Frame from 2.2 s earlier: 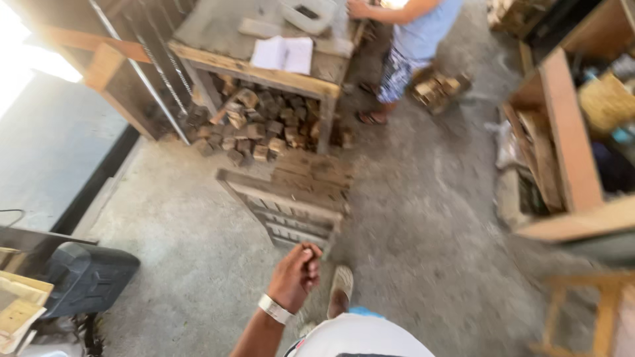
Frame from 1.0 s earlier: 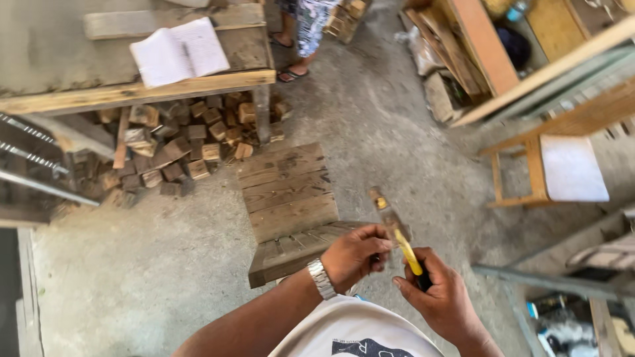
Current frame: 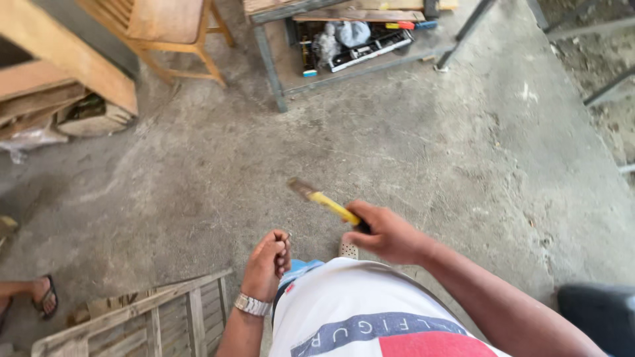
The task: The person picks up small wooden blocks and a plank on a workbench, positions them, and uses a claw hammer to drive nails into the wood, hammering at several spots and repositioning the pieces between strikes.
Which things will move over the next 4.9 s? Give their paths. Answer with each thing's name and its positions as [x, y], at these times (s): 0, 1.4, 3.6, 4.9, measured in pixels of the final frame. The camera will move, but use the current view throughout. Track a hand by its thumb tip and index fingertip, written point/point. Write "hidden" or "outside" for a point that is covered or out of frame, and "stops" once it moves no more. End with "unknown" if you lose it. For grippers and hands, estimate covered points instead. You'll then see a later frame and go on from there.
claw hammer with yellow and black handle: [329, 204] [460, 176] outside [450, 15]
small bunch of nails: [284, 242] [359, 11] hidden hidden
left hand: [284, 245]/[287, 243] [358, 9]/[360, 11] unknown
right hand: [346, 238]/[348, 222] [453, 177]/[455, 183] outside [453, 24]/[456, 29]

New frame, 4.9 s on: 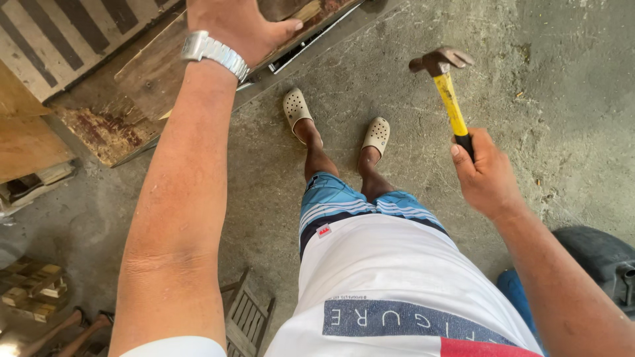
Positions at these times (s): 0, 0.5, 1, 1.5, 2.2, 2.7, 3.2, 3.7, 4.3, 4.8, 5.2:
claw hammer with yellow and black handle: [452, 107] [433, 101] outside outside outside [581, 42] outside [566, 41] outside outside outside
right hand: [453, 146]/[460, 141] [438, 142]/[444, 134] [391, 67]/[401, 55] [416, 28]/[417, 23] [396, 49]/[407, 52] outside/[533, 2] [394, 48]/[409, 54] [475, 23]/[460, 21] [427, 54]/[424, 45] [394, 37]/[403, 31] [362, 53]/[377, 50]

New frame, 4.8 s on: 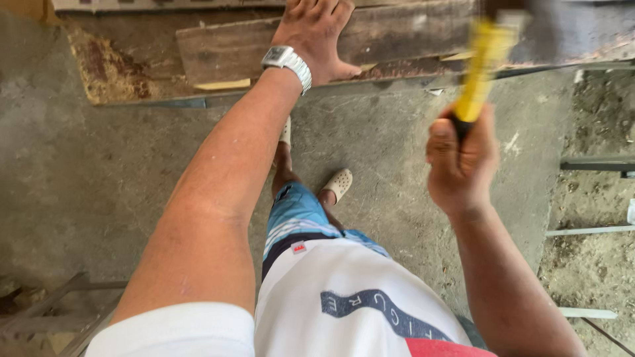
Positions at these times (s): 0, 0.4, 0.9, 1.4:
claw hammer with yellow and black handle: [481, 71] [406, 74] [393, 88] [395, 84]
left hand: [357, 75]/[348, 2] [356, 71]/outside [359, 39]/outside [298, 9]/outside
right hand: [437, 126]/[440, 124] [401, 123]/[409, 126] [387, 120]/[398, 126] [394, 118]/[401, 122]

